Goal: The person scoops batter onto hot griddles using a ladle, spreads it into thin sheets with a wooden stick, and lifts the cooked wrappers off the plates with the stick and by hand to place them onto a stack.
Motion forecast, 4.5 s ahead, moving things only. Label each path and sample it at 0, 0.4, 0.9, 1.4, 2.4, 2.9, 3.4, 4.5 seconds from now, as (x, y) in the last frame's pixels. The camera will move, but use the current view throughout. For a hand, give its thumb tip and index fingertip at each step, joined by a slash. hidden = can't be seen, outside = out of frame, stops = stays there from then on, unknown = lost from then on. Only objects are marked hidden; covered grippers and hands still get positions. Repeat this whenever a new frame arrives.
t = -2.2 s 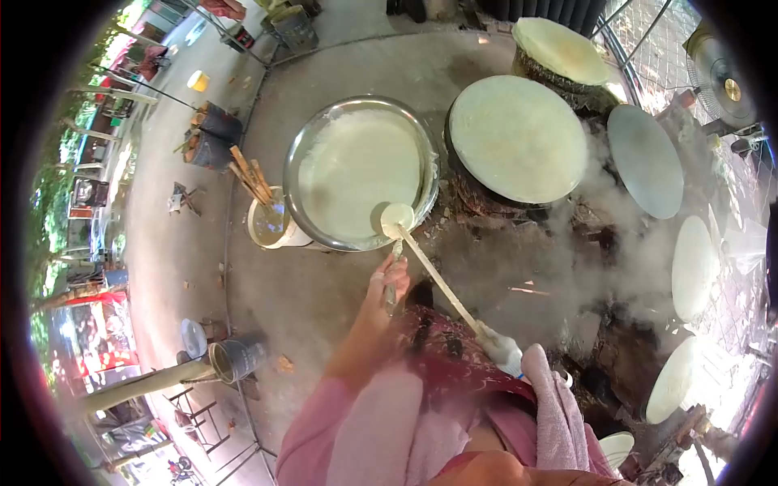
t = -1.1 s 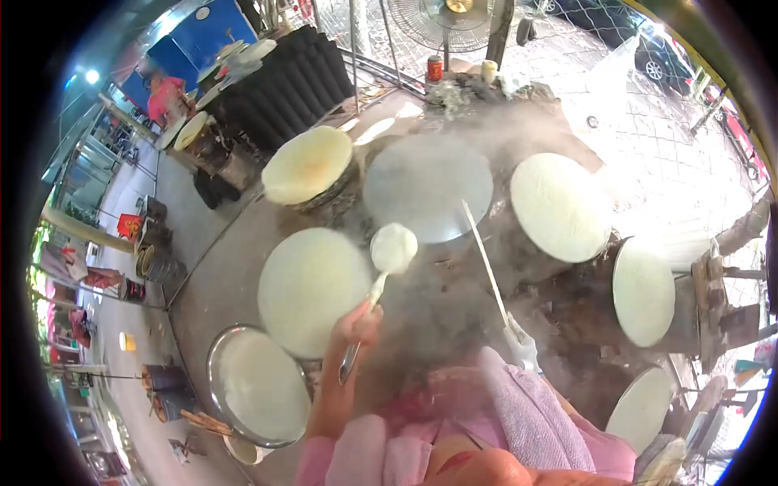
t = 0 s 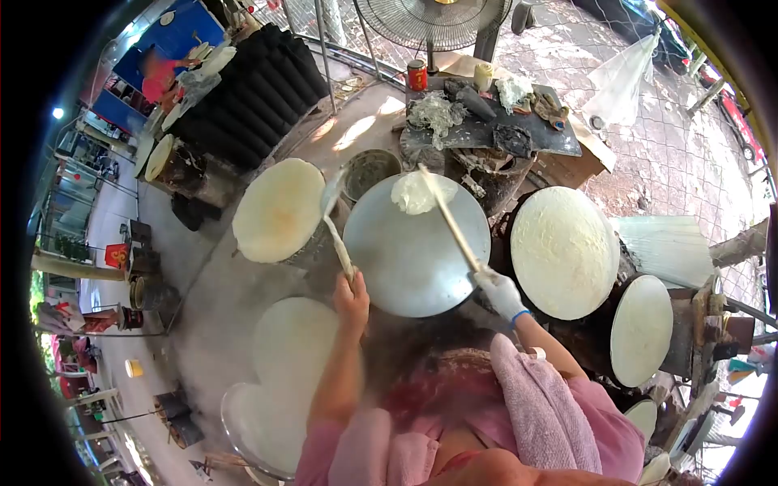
metal ladle: (332, 222) (306, 272) (312, 304) (319, 319) (330, 308) (367, 310) (337, 322) (342, 360)
long flat wooden stick: (451, 221) (430, 222) (410, 232) (430, 206) (417, 248) (421, 263) (396, 298) (446, 289)
left hand: (358, 271)/(354, 273) (336, 320)/(338, 328) (345, 344)/(352, 353) (360, 353)/(365, 359) (359, 343)/(359, 351) (380, 351)/(372, 357) (361, 370)/(361, 377) (383, 402)/(387, 403)
right hand: (477, 272)/(477, 273) (460, 269)/(458, 270) (463, 259)/(459, 259) (478, 222)/(472, 220) (477, 232)/(469, 232) (485, 250)/(482, 253) (409, 322)/(403, 329) (483, 317)/(492, 317)

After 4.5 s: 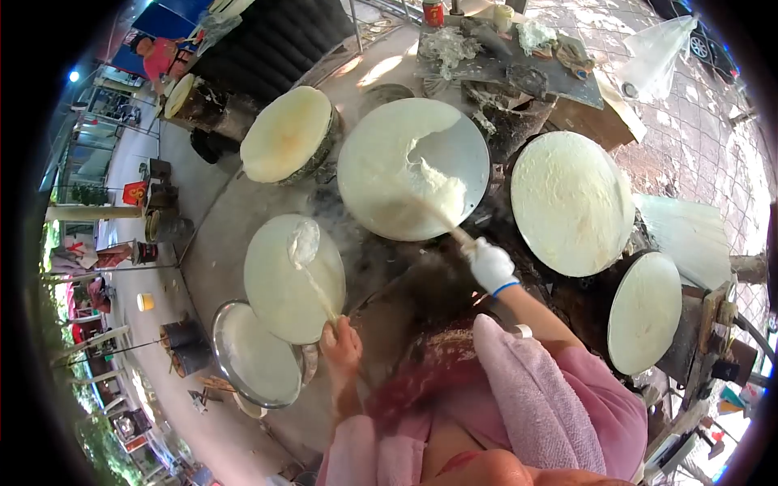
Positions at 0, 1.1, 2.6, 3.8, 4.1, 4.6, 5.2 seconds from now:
metal ladle: (306, 267) (329, 248) (381, 196) (527, 180) (497, 158) (553, 173) (676, 286)
long flat wooden stick: (432, 213) (484, 151) (395, 225) (630, 140) (630, 116) (729, 295) (687, 356)
thin round wrapper: (571, 203) (571, 203) (571, 203) (582, 206) (592, 203) (664, 257) (644, 318)
left hand: (341, 318)/(347, 321) (355, 301)/(360, 308) (385, 210)/(389, 216) (482, 228)/(516, 239) (447, 193)/(478, 208) (504, 184)/(523, 205) (655, 295)/(658, 313)
right hand: (468, 248)/(480, 251) (493, 221)/(498, 210) (405, 276)/(404, 273) (637, 214)/(641, 205) (639, 212)/(648, 193) (708, 304)/(717, 291) (652, 371)/(657, 375)

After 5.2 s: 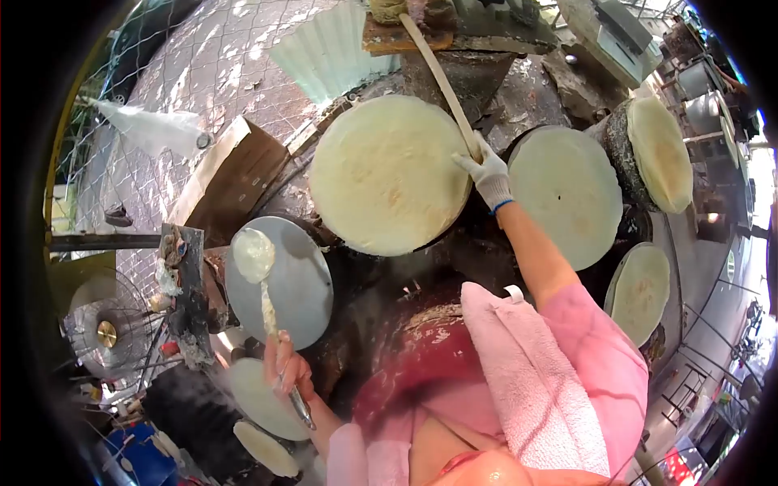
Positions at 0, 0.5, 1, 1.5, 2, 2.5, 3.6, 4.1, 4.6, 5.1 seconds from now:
metal ladle: (263, 282) (266, 234) (263, 232) (269, 231) (427, 206) (532, 219) (487, 225) (415, 270) (466, 280) (490, 293)
long flat wooden stick: (444, 87) (477, 119) (442, 106) (488, 42) (707, 70) (633, 129) (695, 211) (508, 166) (648, 173) (629, 166)
thin round wrapper: (390, 175) (386, 174) (383, 174) (414, 170) (732, 197) (691, 166) (688, 178) stops
thin round wrapper: hidden hidden hidden (384, 164) (716, 190) hidden hidden hidden hidden hidden
thin round wrapper: (639, 293) (639, 293) (639, 293) (639, 293) (639, 293) (639, 293) (704, 298) (584, 210) (570, 203) (566, 202)
left hand: (266, 344)/(281, 337) (253, 291)/(270, 287) (251, 286)/(265, 285) (260, 281)/(274, 281) (391, 268)/(418, 274) (509, 287)/(535, 288) (450, 274)/(473, 284) (392, 326)/(414, 330) (440, 345)/(470, 346) (465, 362)/(499, 361)
right hand: (460, 161)/(474, 138) (452, 198)/(493, 181) (447, 181)/(474, 160) (447, 160)/(462, 133) (735, 156)/(734, 140) (657, 163)/(660, 149) (706, 292)/(713, 278) (546, 209)/(545, 201) (629, 232)/(643, 221) (619, 218)/(633, 201)

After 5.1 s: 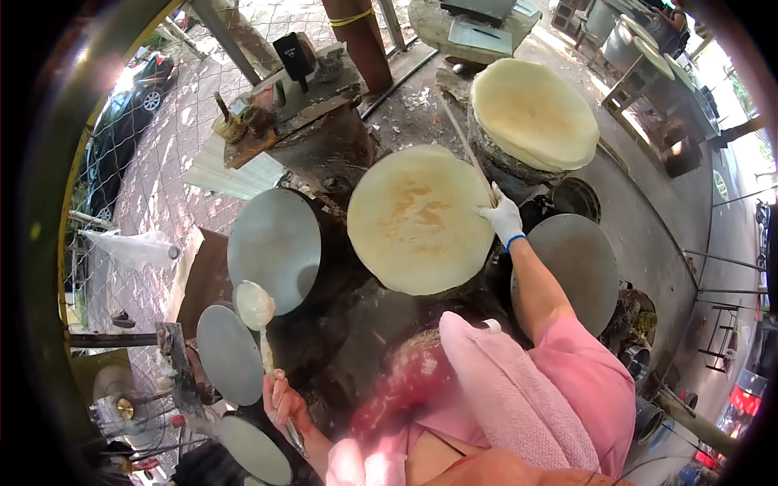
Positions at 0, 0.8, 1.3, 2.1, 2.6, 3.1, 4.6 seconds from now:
metal ladle: (261, 328) (252, 363) (304, 442) outside outside outside (262, 386)
long flat wooden stick: (468, 149) outside (465, 127) (390, 462) outside outside (373, 292)
thin round wrapper: (421, 220) (556, 84) (535, 110) stops
left hand: (262, 379)/(274, 377) (260, 403)/(270, 398) (321, 483)/(328, 476) outside outside outside (276, 410)/(292, 411)
right hand: (479, 209)/(497, 182) (553, 23)/(544, 2) (523, 139)/(516, 124) (447, 462)/(432, 450) outside outside/(488, 484) (431, 340)/(427, 322)

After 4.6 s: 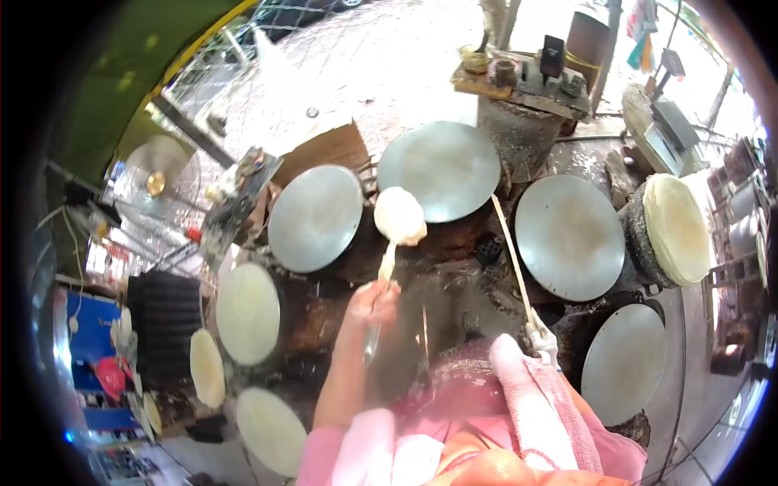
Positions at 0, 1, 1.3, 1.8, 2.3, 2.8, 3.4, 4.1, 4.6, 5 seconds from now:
metal ladle: (393, 243) (379, 118) (357, 143) (341, 166) (344, 171) (347, 179) (350, 184) (391, 205) (323, 166) (316, 195)
long flat wooden stick: (512, 258) (472, 153) (468, 157) (452, 142) (435, 148) (437, 144) (430, 150) (442, 186) (383, 174) (395, 191)
left hand: (380, 276)/(396, 288) (379, 154)/(380, 157) (357, 176)/(360, 182) (349, 197)/(349, 203) (356, 199)/(357, 206) (359, 206)/(360, 212) (358, 212)/(355, 221) (374, 237)/(367, 239) (318, 208)/(319, 215) (313, 234)/(313, 241)
right hand: (528, 327)/(531, 313) (469, 194)/(476, 195) (476, 182)/(485, 177) (473, 175)/(477, 177) (470, 170)/(471, 171) (483, 153)/(481, 154) (477, 153)/(473, 157) (496, 194)/(492, 194) (384, 216)/(390, 224) (401, 225)/(411, 234)

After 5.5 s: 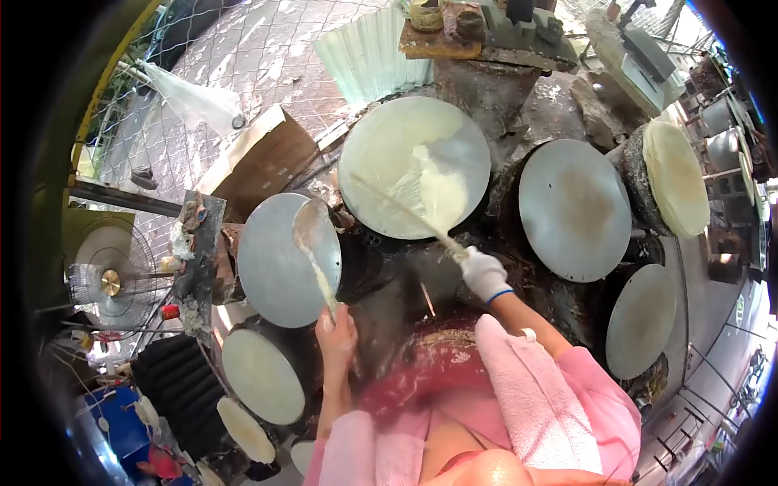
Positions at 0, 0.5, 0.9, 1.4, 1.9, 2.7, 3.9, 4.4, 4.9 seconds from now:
metal ladle: (312, 253) (334, 242) (331, 259) (362, 185) (408, 165) (272, 201) (226, 287) (207, 320) (220, 332)
long flat wooden stick: (411, 215) (457, 171) (457, 143) (496, 176) (442, 184) (463, 173) (258, 255) (272, 215) (258, 251)
left hand: (343, 303)/(344, 310) (361, 296)/(365, 302) (360, 310)/(363, 315) (376, 226)/(377, 236) (416, 185)/(415, 191) (275, 237)/(290, 240) (249, 320)/(251, 323) (234, 342)/(241, 345) (247, 354)/(255, 357)
right hand: (461, 257)/(471, 258) (494, 217)/(504, 200) (462, 160)/(461, 138) (514, 212)/(509, 208) (460, 253)/(456, 246) (484, 237)/(486, 228) (296, 279)/(306, 272) (309, 231)/(318, 227) (293, 240)/(304, 241)

